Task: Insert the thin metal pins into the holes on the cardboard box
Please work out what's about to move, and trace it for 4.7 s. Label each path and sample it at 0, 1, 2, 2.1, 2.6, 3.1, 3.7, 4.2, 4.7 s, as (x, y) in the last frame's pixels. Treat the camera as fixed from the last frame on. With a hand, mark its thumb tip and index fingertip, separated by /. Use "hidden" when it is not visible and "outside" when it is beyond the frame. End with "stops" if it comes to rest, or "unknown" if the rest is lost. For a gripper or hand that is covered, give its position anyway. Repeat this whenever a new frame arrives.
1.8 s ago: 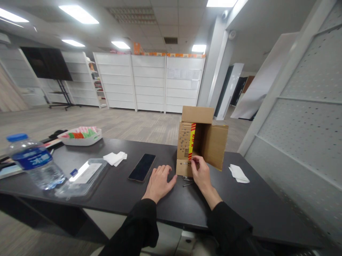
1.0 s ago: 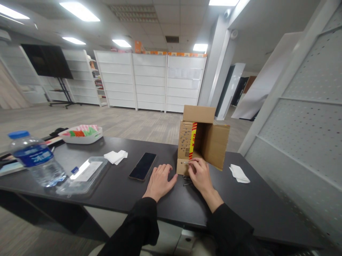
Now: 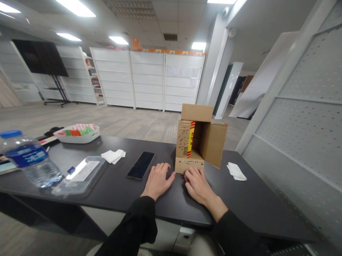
thin metal pin: hidden hidden hidden hidden hidden hidden hidden (188, 171) (196, 162)
right hand: (190, 181)/(187, 183) (194, 161)/(194, 157) (191, 162)/(188, 160) (190, 162)/(188, 161) (192, 168)/(189, 168) (189, 177)/(187, 177) (188, 178)/(187, 178) (190, 174)/(190, 175) (196, 163)/(198, 159)

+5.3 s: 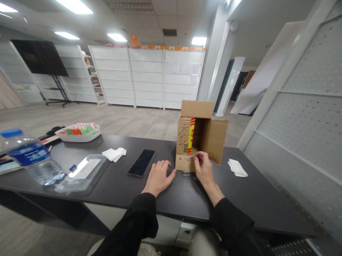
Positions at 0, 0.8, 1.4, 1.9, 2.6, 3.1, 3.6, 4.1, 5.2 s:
right hand: (196, 157)/(196, 155) (193, 159)/(189, 157) (193, 162)/(189, 161) (193, 162)/(190, 161) (193, 166)/(190, 165) (188, 175)/(186, 177) (188, 173)/(186, 175) (192, 164)/(193, 165) (196, 158)/(194, 157)

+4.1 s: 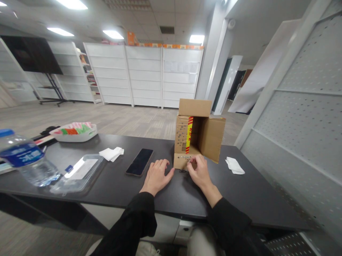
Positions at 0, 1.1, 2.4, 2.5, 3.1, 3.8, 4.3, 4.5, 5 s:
thin metal pin: hidden hidden hidden hidden hidden (186, 166) (189, 160) (192, 157) (196, 156)
right hand: (190, 163)/(191, 164) (194, 156)/(192, 156) (186, 170)/(183, 170) (186, 170)/(183, 170) (186, 172)/(184, 172) (188, 167)/(187, 168) (190, 162)/(188, 159) (193, 160)/(192, 155) (198, 156)/(197, 153)

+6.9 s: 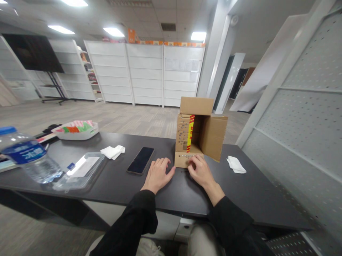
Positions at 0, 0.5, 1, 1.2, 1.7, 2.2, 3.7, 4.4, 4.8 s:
thin metal pin: (184, 171) (186, 167) (187, 163) (195, 158) (199, 155) (196, 155) hidden hidden hidden
right hand: (191, 165)/(188, 164) (187, 172)/(185, 174) (189, 165)/(188, 166) (194, 159)/(194, 158) (200, 156)/(199, 153) (199, 156)/(197, 155) (195, 160)/(192, 157) (189, 162)/(186, 158) (187, 162)/(184, 158)

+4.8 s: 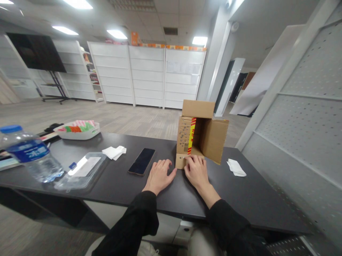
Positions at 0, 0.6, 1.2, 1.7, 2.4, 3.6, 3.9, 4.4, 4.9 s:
thin metal pin: (184, 158) (184, 158) (183, 157) (184, 158) (181, 177) stops
right hand: (188, 164)/(185, 160) (185, 161)/(183, 159) (184, 159)/(184, 158) (185, 159)/(184, 158) (185, 182)/(181, 184) (185, 181)/(182, 182) (184, 179)/(182, 180) (188, 163)/(185, 159) (188, 161)/(185, 158)

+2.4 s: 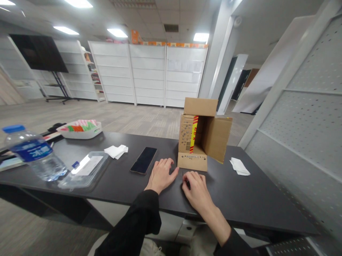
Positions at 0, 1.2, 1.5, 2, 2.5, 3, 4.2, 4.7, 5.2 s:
thin metal pin: (186, 156) (186, 156) (186, 156) (187, 157) (186, 156) (186, 156) (185, 175) stops
right hand: (187, 181)/(184, 183) (187, 180)/(184, 181) (187, 178)/(184, 179) (190, 162)/(187, 158) (190, 160)/(187, 157) (188, 158)/(187, 157) (189, 180)/(187, 182) (189, 180)/(186, 181) (190, 164)/(188, 162)

